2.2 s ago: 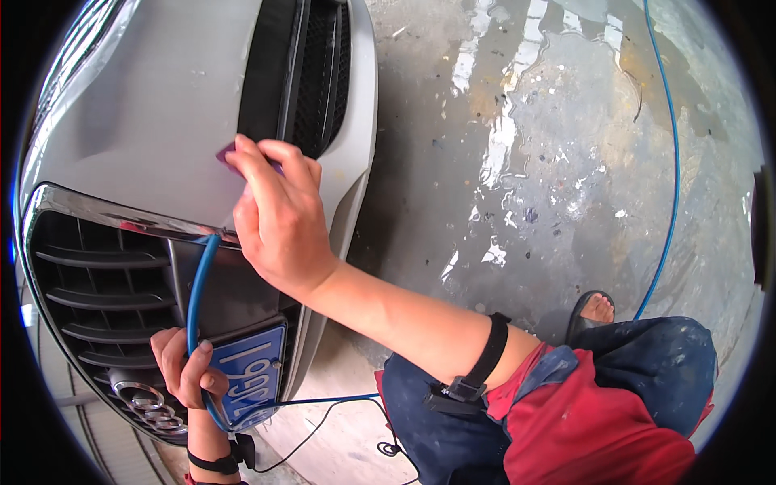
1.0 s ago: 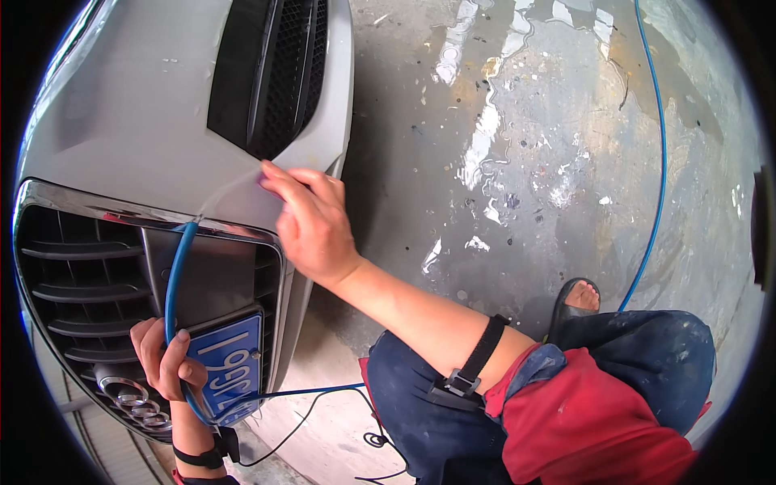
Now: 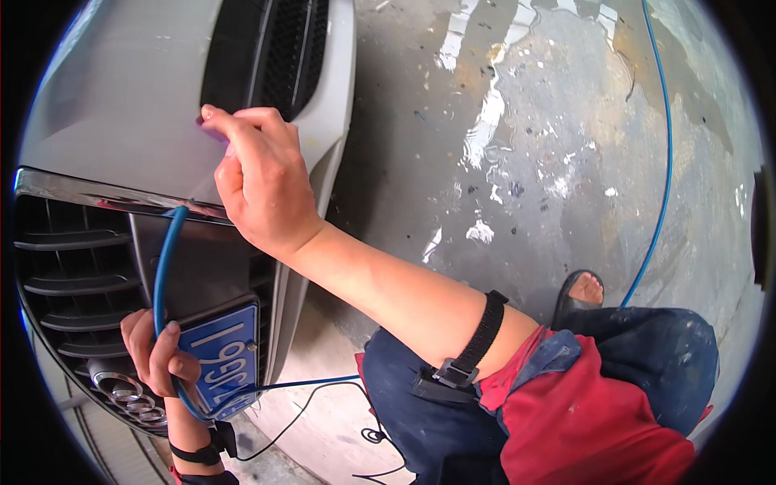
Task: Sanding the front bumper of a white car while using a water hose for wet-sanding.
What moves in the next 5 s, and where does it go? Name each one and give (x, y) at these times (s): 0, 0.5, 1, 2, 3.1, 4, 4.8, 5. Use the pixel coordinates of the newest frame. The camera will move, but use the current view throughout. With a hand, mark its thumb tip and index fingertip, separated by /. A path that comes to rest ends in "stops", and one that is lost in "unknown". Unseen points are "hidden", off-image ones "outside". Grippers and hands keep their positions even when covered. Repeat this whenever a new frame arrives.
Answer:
purple sandpaper: (212, 131) (318, 166) (290, 168) (261, 166) (308, 138) (309, 141) (350, 95) (350, 42)
blue water hose: (160, 295) (169, 305) (168, 302) (163, 304) (169, 302) (169, 308) (181, 311) (176, 311)
left hand: (178, 362)/(168, 322) (189, 361)/(179, 324) (188, 362)/(177, 324) (184, 363)/(172, 323) (193, 362)/(180, 325) (193, 364)/(180, 329) (205, 367)/(189, 335) (203, 374)/(185, 342)
right hand: (239, 152)/(220, 110) (334, 178)/(319, 161) (288, 166)/(271, 156) (290, 179)/(273, 166) (325, 148)/(310, 141) (329, 141)/(309, 121) (354, 111)/(328, 92) (362, 67)/(327, 47)

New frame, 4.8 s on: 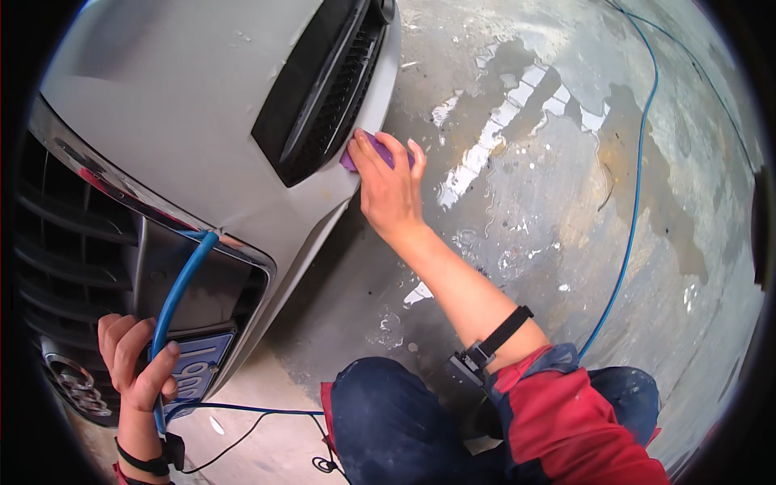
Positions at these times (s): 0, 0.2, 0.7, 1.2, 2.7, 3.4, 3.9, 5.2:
purple sandpaper: (373, 150) (389, 100) (398, 68) (391, 108) (310, 217) (381, 181) (346, 189) (328, 191)
left hand: (184, 383)/(170, 345) (180, 390)/(163, 352) (177, 390)/(165, 353) (171, 382)/(162, 343) (171, 378)/(161, 330) (176, 373)/(167, 329) (176, 376)/(168, 333) (185, 358)/(178, 339)
right hand: (372, 166)/(355, 140) (391, 126)/(368, 96) (401, 97)/(378, 66) (385, 133)/(368, 96) (327, 235)/(328, 191) (347, 201)/(351, 159) (345, 210)/(341, 171) (355, 215)/(337, 170)

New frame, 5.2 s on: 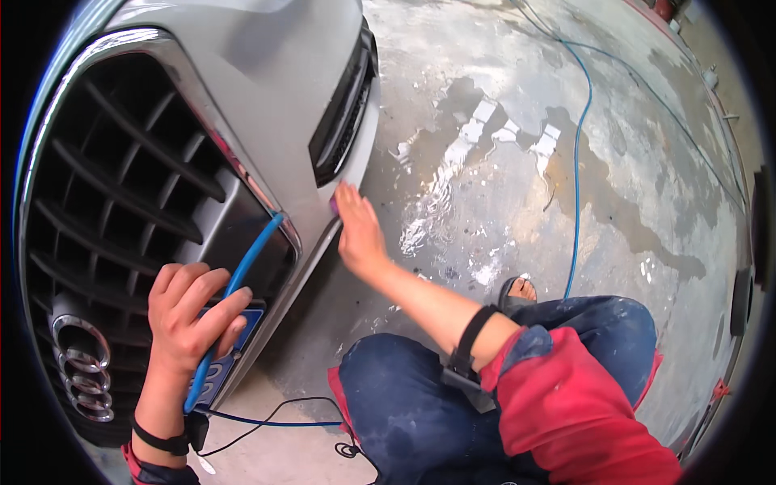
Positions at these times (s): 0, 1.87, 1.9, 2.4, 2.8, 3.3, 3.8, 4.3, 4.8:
purple sandpaper: (335, 204) (362, 174) (361, 168) (376, 148) (371, 145) (357, 188) (384, 159) (369, 159) (367, 147)
blue water hose: (236, 279) (281, 164) (281, 161) (284, 132) (289, 138) (273, 140) (275, 144) (272, 147) (271, 149)
left hand: (245, 307)/(240, 290) (292, 201)/(278, 180) (293, 200)/(279, 178) (294, 164)/(293, 142) (307, 174)/(301, 147) (280, 174)/(278, 157) (280, 182)/(275, 162) (277, 186)/(272, 167) (280, 196)/(280, 171)
right hand: (355, 222)/(341, 187) (369, 192)/(364, 161) (373, 180)/(368, 149) (388, 173)/(376, 139) (384, 164)/(371, 131) (369, 207)/(353, 176) (384, 141)/(386, 145) (363, 143)/(373, 156) (365, 131)/(370, 141)

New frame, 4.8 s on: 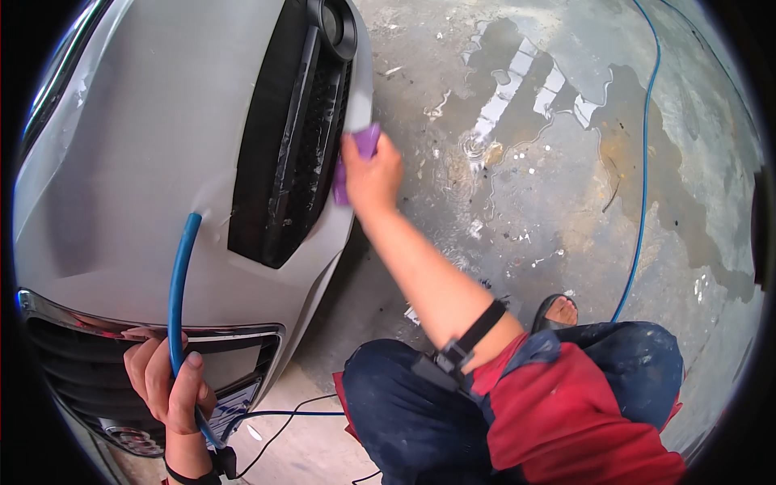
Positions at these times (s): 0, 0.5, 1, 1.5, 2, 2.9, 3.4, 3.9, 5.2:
purple sandpaper: (355, 155) (354, 143) (331, 234) (313, 252) (383, 143) (358, 180) (348, 205) (328, 249) (364, 134)
blue water hose: (175, 318) (174, 320) (177, 328) (176, 327) (183, 340) (177, 342) (176, 339) (174, 337) (177, 321)
left hand: (203, 378)/(191, 350) (203, 379)/(189, 350) (207, 367)/(190, 338) (191, 358)/(185, 336) (213, 366)/(197, 339) (210, 361)/(193, 337) (208, 363)/(189, 336) (208, 363)/(188, 337) (204, 376)/(187, 342)
right hand: (347, 134)/(360, 144) (348, 117)/(356, 123) (329, 194)/(332, 205) (323, 205)/(324, 217) (380, 116)/(390, 118) (366, 181)/(342, 174) (348, 214)/(329, 212) (326, 243)/(311, 237) (367, 149)/(351, 122)

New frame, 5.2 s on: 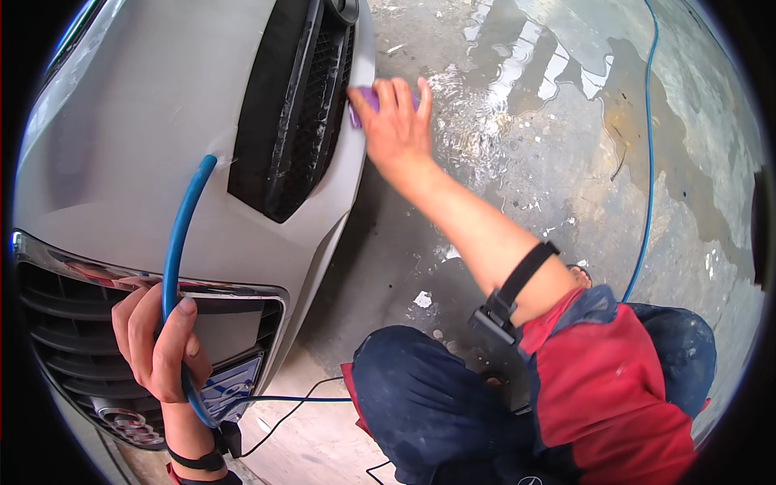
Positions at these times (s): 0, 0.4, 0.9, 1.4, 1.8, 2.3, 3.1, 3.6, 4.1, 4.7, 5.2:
purple sandpaper: (367, 103) (354, 94) (306, 224) (305, 237) (281, 223) (292, 231) (297, 240) (308, 221) (311, 229) (306, 229) (318, 210)
blue water hose: (171, 269) (167, 282) (172, 283) (156, 309) (171, 311) (172, 314) (171, 310) (170, 309) (170, 313) (170, 316) (163, 314)
left hand: (194, 332)/(180, 294) (194, 329)/(181, 296) (190, 314)/(181, 286) (175, 345)/(168, 321) (192, 357)/(181, 328) (194, 359)/(182, 329) (190, 356)/(180, 326) (190, 357)/(179, 326) (194, 361)/(180, 327) (196, 365)/(182, 331) (189, 373)/(174, 338)
right hand: (371, 117)/(354, 91) (365, 107)/(350, 81) (318, 240)/(310, 201) (322, 250)/(302, 215) (298, 243)/(278, 216) (304, 230)/(284, 217) (318, 235)/(296, 218) (316, 220)/(302, 209) (314, 231)/(296, 220) (317, 225)/(299, 218) (327, 221)/(313, 200)

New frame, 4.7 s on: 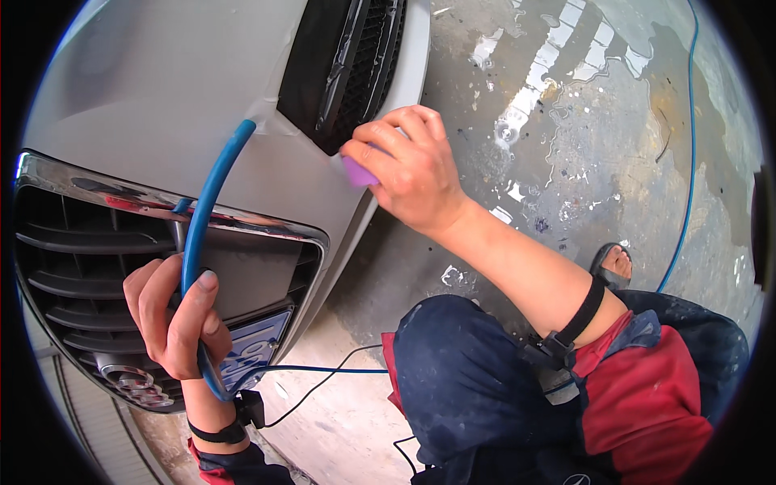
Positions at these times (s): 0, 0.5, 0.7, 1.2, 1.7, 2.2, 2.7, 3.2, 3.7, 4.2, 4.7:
purple sandpaper: (359, 171) (371, 154) (338, 188) (308, 127) (323, 146) (334, 139) (402, 184) (348, 216) (359, 267) (363, 270) (365, 258)
blue water hose: (193, 247) (185, 246) (189, 241) (186, 251) (188, 258) (182, 261) (191, 277) (192, 322) (198, 398) stops
left hand: (217, 309)/(206, 268) (207, 318)/(195, 277) (208, 319)/(195, 277) (205, 313)/(195, 278) (212, 307)/(201, 273) (211, 302)/(196, 258) (218, 316)/(207, 293) (227, 367)/(208, 334) (185, 353)/(176, 301) unknown
right hand: (370, 169)/(352, 157) (380, 167)/(367, 143) (337, 212)/(334, 171) (297, 139)/(294, 137) (311, 150)/(311, 152) (326, 152)/(324, 149) (386, 150)/(380, 155) (312, 216)/(328, 206) (332, 258)/(345, 248) (331, 264)/(344, 258) (337, 259)/(342, 247)

